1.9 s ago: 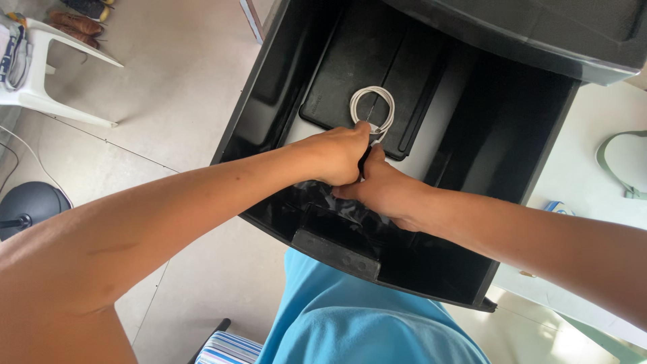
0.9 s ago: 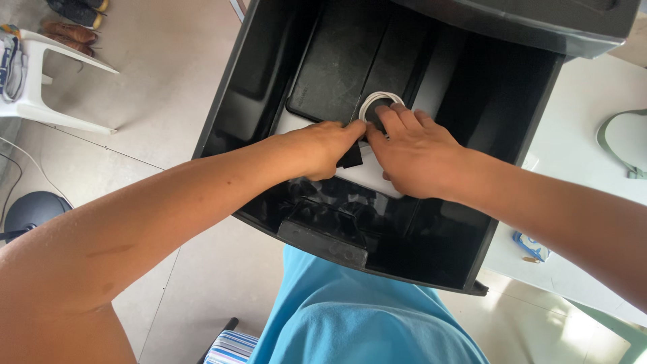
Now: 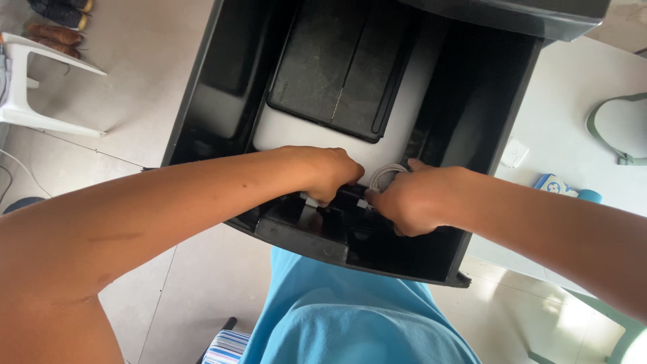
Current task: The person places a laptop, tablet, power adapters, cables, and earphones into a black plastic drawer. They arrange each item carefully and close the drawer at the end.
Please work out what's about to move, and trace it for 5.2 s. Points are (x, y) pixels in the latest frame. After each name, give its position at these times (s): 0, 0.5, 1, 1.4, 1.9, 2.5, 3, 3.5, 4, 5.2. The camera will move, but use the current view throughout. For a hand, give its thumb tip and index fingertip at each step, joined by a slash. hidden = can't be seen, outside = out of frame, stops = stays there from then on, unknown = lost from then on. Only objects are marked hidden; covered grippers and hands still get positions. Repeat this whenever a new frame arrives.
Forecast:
black charger with coiled white cable: (377, 186) (379, 189) (378, 189) (366, 203) (367, 204) (367, 204) (367, 204) (367, 204) hidden hidden
left hand: (321, 202)/(350, 185) (321, 190)/(340, 191) (312, 184)/(342, 185) (331, 200)/(341, 172) (330, 227)/(339, 165) (356, 255)/(363, 175) (338, 242)/(311, 187) outside (613, 313)/(626, 317) (520, 192)/(532, 174)
right hand: (404, 228)/(367, 195) (416, 224)/(378, 214) (424, 207)/(416, 211) (384, 219)/(375, 198) (385, 234)/(367, 164) (399, 242)/(403, 166) (477, 265)/(482, 203) outside outside (523, 186)/(542, 164)

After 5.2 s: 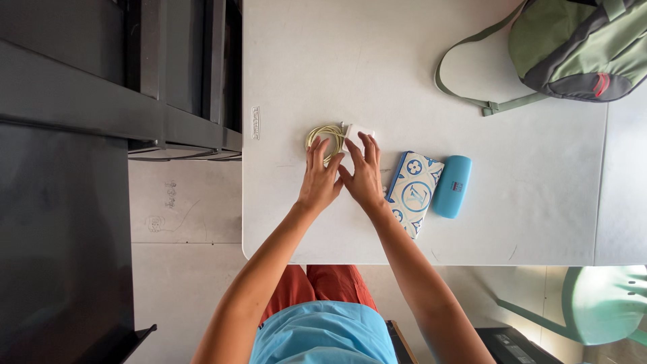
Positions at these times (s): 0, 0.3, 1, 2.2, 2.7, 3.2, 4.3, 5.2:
white power adapter with yellowed cable: (344, 138) (344, 138) (339, 144) (336, 146) (332, 156) (325, 178) (267, 272) outside
left hand: (342, 174)/(342, 152) (347, 170)/(347, 148) (338, 165)/(343, 151) (338, 165)/(340, 149) (331, 178)/(336, 163) (322, 204)/(327, 185) (245, 344)/(237, 331) outside
right hand: (341, 168)/(347, 139) (344, 163)/(342, 132) (349, 158)/(337, 135) (344, 161)/(339, 133) (340, 178)/(334, 151) (330, 201)/(325, 172) (263, 317)/(247, 297) outside

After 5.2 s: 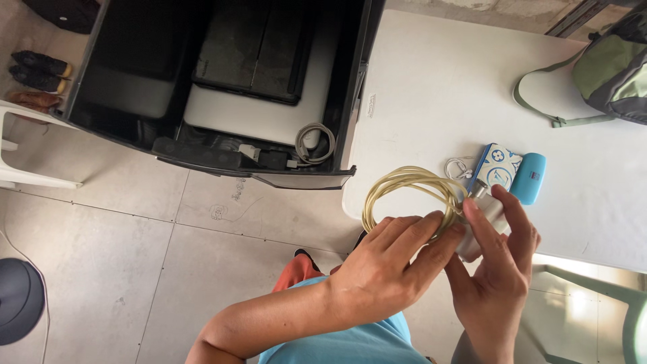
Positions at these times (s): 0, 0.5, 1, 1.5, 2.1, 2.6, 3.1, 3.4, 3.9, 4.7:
white power adapter with yellowed cable: (450, 209) (392, 258) (308, 254) (267, 92) (229, 47) (203, 34) (195, 42) (198, 60) (204, 85) (210, 108)
left hand: (433, 256)/(458, 223) (367, 313)/(385, 287) (281, 317)/(288, 294) (245, 145)/(235, 97) (213, 97)/(213, 40) (181, 78)/(192, 33) (171, 78)/(189, 38) (179, 93)/(191, 62) (182, 116)/(197, 103) (194, 115)/(195, 108)
right hand: (441, 248)/(467, 205) (391, 290)/(418, 257) (316, 282)/(330, 252) (277, 143)/(262, 66) (241, 101)/(209, 9) (225, 83)/outside (212, 85)/(190, 16) (209, 102)/(201, 46) (212, 121)/(220, 84) (186, 118)/(228, 80)

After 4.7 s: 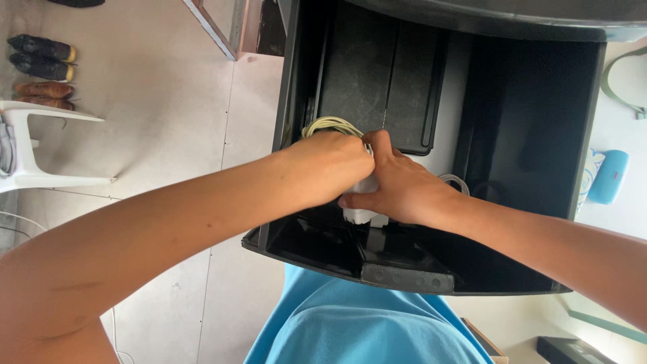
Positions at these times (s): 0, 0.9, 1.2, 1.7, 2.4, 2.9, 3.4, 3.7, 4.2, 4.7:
white power adapter with yellowed cable: (354, 180) (333, 189) (332, 190) (333, 187) (338, 183) (341, 182) (347, 166) (361, 169) stops
left hand: (332, 187)/(334, 178) (323, 183)/(362, 145) (321, 178)/(355, 151) (322, 174)/(333, 167) (316, 170)/(322, 170) (314, 176)/(339, 179) (342, 233)/(350, 206) (351, 235)/(370, 193) (347, 232)/(378, 200) (368, 240)/(384, 221)
right hand: (343, 205)/(370, 142) (316, 208)/(339, 158) (320, 211)/(345, 157) (351, 200)/(363, 136) (371, 211)/(354, 160) (416, 204)/(374, 164) (470, 222)/(440, 190) (459, 239)/(454, 196) (457, 249)/(456, 203) (449, 254)/(441, 202)

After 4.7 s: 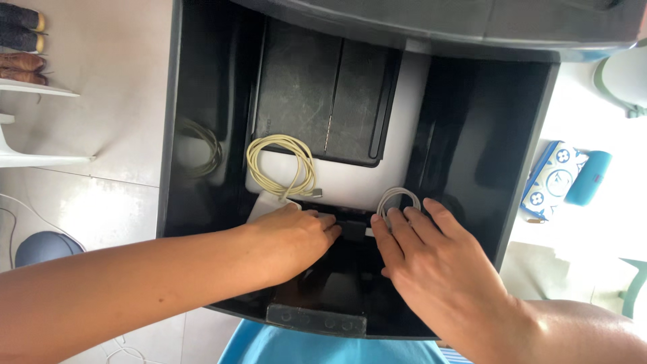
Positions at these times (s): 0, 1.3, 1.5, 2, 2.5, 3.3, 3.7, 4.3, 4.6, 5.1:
black charger with coiled white cable: (395, 205) (384, 198) (385, 196) (391, 203) (391, 203) (391, 203) (391, 203) hidden hidden hidden
white power adapter with yellowed cable: (279, 187) (284, 169) (284, 168) (280, 176) (280, 176) (280, 176) (280, 176) (280, 176) (280, 176) hidden
left hand: (310, 250)/(330, 229) (270, 235)/(314, 196) (264, 240)/(314, 203) (335, 261)/(343, 196) (356, 326)/(366, 232) outside/(360, 320) outside/(373, 363) outside outside (616, 226)/(633, 202)
right hand: (389, 270)/(382, 214) (417, 272)/(366, 223) (416, 271)/(366, 219) (369, 277)/(356, 207) (387, 357)/(414, 254) outside/(459, 296) outside outside outside (637, 229)/outside

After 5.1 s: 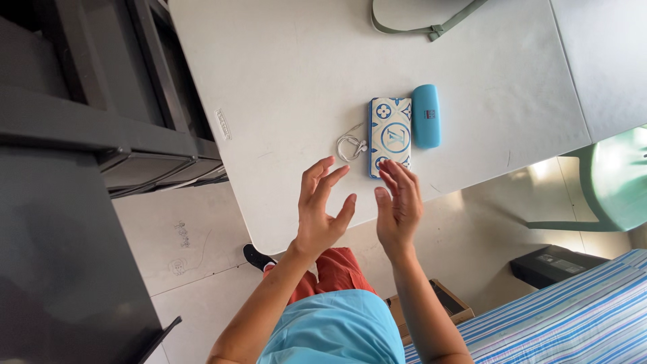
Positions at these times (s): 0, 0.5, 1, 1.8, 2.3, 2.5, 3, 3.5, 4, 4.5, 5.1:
coiled white earphones: (352, 148) (352, 148) (352, 148) (345, 155) (343, 159) (344, 161) (340, 167) (336, 162) (331, 168) (304, 218) (188, 341)
left hand: (354, 195)/(347, 167) (355, 162)/(353, 137) (352, 165)/(347, 137) (346, 165)/(340, 143) (340, 161)/(344, 143) (337, 163)/(342, 144) (334, 167)/(335, 147) (327, 164)/(330, 148) (314, 172)/(317, 153) (284, 233)/(284, 199) outside/(122, 340)
right hand: (380, 186)/(389, 162) (360, 161)/(365, 147) (356, 161)/(360, 152) (353, 151)/(360, 142) (356, 155)/(361, 148) (359, 157)/(360, 150) (368, 160)/(355, 155) (368, 149)/(346, 143) (369, 152)/(342, 142) (343, 192)/(307, 182) (219, 314)/(178, 270)

